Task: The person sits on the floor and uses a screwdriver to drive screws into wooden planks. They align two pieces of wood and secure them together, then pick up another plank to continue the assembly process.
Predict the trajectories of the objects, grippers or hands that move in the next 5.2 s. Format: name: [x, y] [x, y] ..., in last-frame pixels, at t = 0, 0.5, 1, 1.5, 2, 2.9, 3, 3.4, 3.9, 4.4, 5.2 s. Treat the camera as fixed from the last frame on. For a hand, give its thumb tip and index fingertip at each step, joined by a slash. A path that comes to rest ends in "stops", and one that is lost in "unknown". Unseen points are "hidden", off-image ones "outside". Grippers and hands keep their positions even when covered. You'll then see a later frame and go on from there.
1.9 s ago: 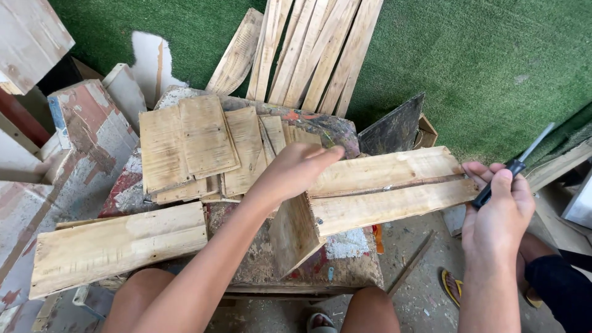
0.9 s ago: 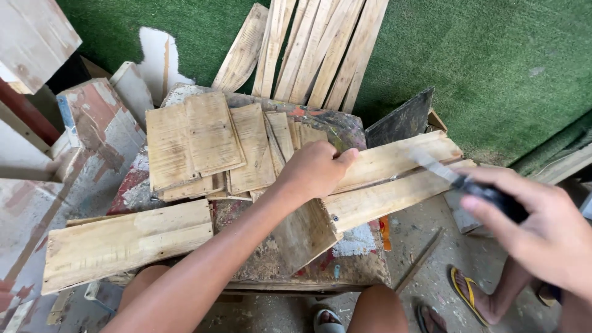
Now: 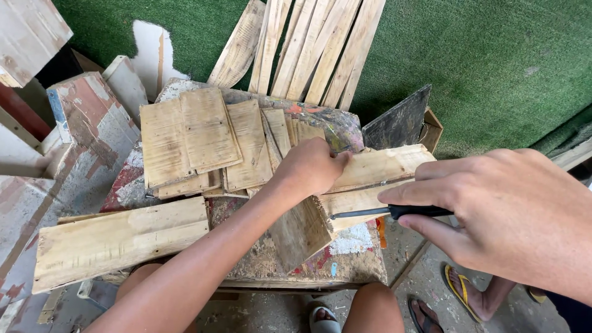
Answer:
black-handled screwdriver: [403, 212] [357, 200] [379, 200] [354, 208] [381, 181] [388, 185] [381, 178] [379, 179] [376, 171] [368, 176] [336, 199]
L-shaped wooden plank assembly: [356, 190] [342, 202] [343, 198] [340, 200] [344, 200] [344, 198] [343, 199] [343, 200] [333, 207] [330, 212] [324, 213]
left hand: [349, 154]/[325, 177] [352, 155]/[332, 178] [353, 155]/[326, 175] [353, 155]/[327, 177] [346, 158]/[327, 175] [349, 155]/[329, 177] [352, 155]/[332, 176] [350, 157]/[330, 180] [346, 158]/[326, 175] [342, 153]/[343, 161] [326, 173]/[319, 184]
right hand: [401, 222]/[381, 200] [413, 195]/[404, 200] [404, 194]/[414, 204] [418, 199]/[418, 212] [411, 186]/[387, 185] [408, 194]/[394, 169] [388, 187]/[413, 163] [385, 193]/[405, 166] [360, 190]/[406, 177] [375, 141]/[345, 150] [364, 106]/[380, 161]

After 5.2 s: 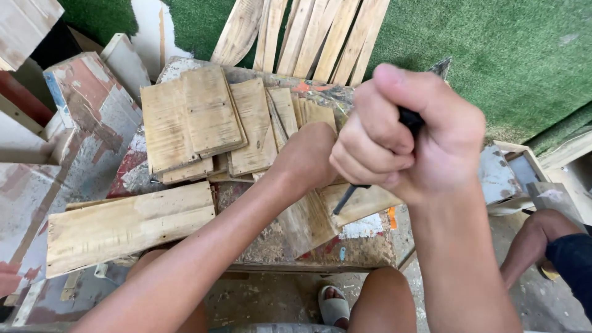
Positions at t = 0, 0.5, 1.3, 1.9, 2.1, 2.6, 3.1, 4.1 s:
black-handled screwdriver: [352, 191] [402, 121] [368, 171] [407, 154] [414, 164] [425, 167] [425, 162] [391, 172]
L-shaped wooden plank assembly: [335, 198] [327, 201] [342, 196] [362, 179] [365, 177] [369, 179] [369, 173] [358, 181]
left hand: [337, 156]/[329, 167] [346, 153]/[334, 164] [343, 156]/[336, 161] [356, 139]/[332, 163] [363, 138]/[338, 162] [372, 135]/[346, 161] [371, 135]/[349, 161] [366, 135]/[343, 158]
right hand: [388, 79]/[405, 147] [386, 92]/[402, 154] [405, 71]/[431, 126] [427, 161]/[413, 127] [437, 175]/[421, 148] [428, 176]/[458, 176] [455, 183]/[427, 148] [418, 170]/[431, 149]

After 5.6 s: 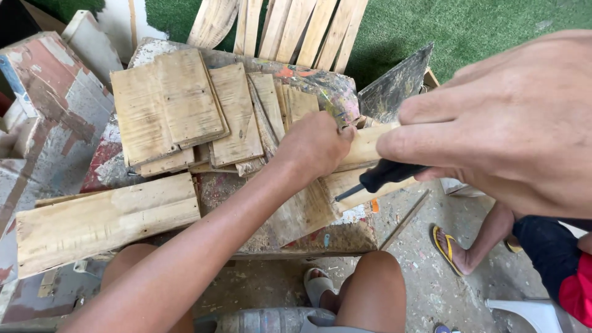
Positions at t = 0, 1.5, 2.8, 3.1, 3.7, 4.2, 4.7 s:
black-handled screwdriver: [383, 174] [368, 182] [411, 141] [388, 181] [378, 198] [397, 153] [383, 178]
L-shaped wooden plank assembly: [344, 176] [345, 173] [350, 172] [327, 194] [324, 202] [336, 180] [335, 188]
left hand: [354, 127]/[329, 149] [353, 132]/[327, 152] [359, 134]/[343, 162] [349, 148]/[340, 164] [316, 154]/[334, 154] [354, 134]/[342, 159] [336, 146]/[335, 162]
right hand: [445, 208]/[389, 155] [440, 292]/[414, 173] [384, 167]/[413, 155] [399, 202]/[406, 182] [438, 181]/[404, 187] [383, 178]/[415, 152] [388, 191]/[414, 183]

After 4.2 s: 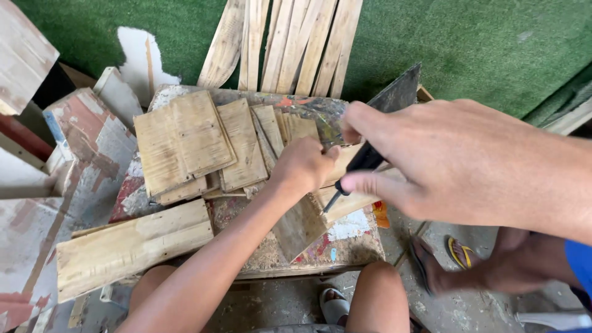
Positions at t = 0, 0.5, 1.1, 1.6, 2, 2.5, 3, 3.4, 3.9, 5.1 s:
black-handled screwdriver: [361, 163] [351, 183] [343, 192] [372, 175] [352, 188] [366, 148] [347, 183] [349, 185] [358, 184] [380, 137]
L-shaped wooden plank assembly: [326, 192] [325, 200] [323, 196] [342, 187] [334, 186] [336, 190] [335, 189] [336, 191] [340, 176] [342, 187]
left hand: [337, 152]/[328, 174] [324, 164]/[323, 177] [335, 147]/[319, 175] [339, 147]/[324, 174] [342, 146]/[327, 173] [343, 149]/[321, 174] [340, 145]/[322, 172] stops
right hand: [351, 183]/[375, 161] [355, 193]/[375, 185] [401, 225]/[366, 188] [367, 172]/[383, 169] [409, 243]/[381, 183] [357, 167]/[367, 161] [393, 217]/[373, 159] [356, 173]/[372, 160] [380, 190]/[385, 179] [374, 87]/[375, 132]

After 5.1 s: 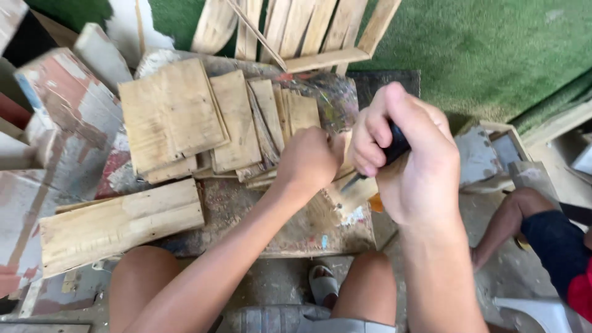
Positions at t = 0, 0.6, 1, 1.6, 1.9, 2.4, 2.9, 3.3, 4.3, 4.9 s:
black-handled screwdriver: [390, 152] [502, 182] [468, 163] [430, 172] [439, 163] [415, 172] [361, 191] [363, 194] [364, 198] [355, 181]
L-shaped wooden plank assembly: [340, 183] [322, 152] [268, 131] [324, 170] [265, 108] [242, 138] [238, 144] [244, 145] stops
left hand: [341, 137]/[335, 169] [305, 136]/[303, 143] [289, 153]/[275, 144] [271, 98]/[278, 101] [285, 126]/[263, 112] [277, 171]/[220, 138] [281, 177]/[233, 148] [288, 182]/[250, 156] [288, 181]/[250, 157] [284, 181]/[242, 153]
right hand: [391, 91]/[384, 144] [532, 120]/[500, 172] outside/[539, 125] [383, 154]/[390, 153] [409, 131]/[400, 154] [582, 73]/[499, 149] [434, 112]/[407, 172] [433, 114]/[408, 173] [431, 109]/[399, 166] [368, 190]/[359, 175]

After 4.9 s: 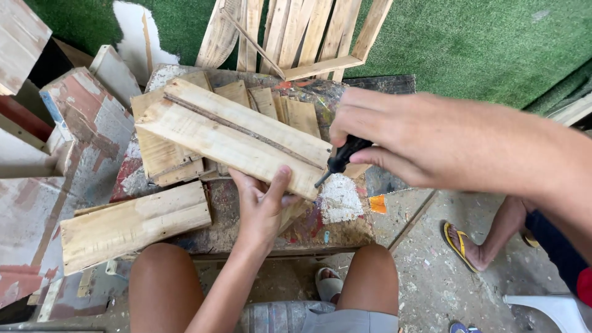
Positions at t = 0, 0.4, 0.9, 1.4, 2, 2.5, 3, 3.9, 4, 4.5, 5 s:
black-handled screwdriver: [342, 155] [343, 148] [327, 162] [332, 162] [354, 168] [354, 167] [342, 155] [353, 142] [368, 127] [361, 137] [323, 148]
L-shaped wooden plank assembly: [245, 142] [241, 140] [238, 140] [239, 140] [247, 140] [237, 141] [241, 137] [250, 138] [248, 139] [244, 135] [233, 140]
left hand: [284, 167]/[246, 147] [279, 167]/[238, 147] [280, 168]/[243, 149] [284, 169]/[239, 148] [293, 172]/[253, 150] [282, 170]/[238, 149] [283, 169]/[244, 149] [302, 176]/[254, 150] [298, 174]/[249, 151] [287, 169]/[237, 147] [276, 169]/[231, 147]
right hand: [353, 161]/[345, 150] [349, 163]/[355, 128] [328, 164]/[344, 148] [331, 162]/[362, 126] [410, 214]/[364, 138] [388, 211]/[360, 147] [356, 161]/[363, 147] [343, 106]/[327, 83] [356, 93]/[356, 130] [386, 82]/[364, 116] [332, 72]/[320, 110]

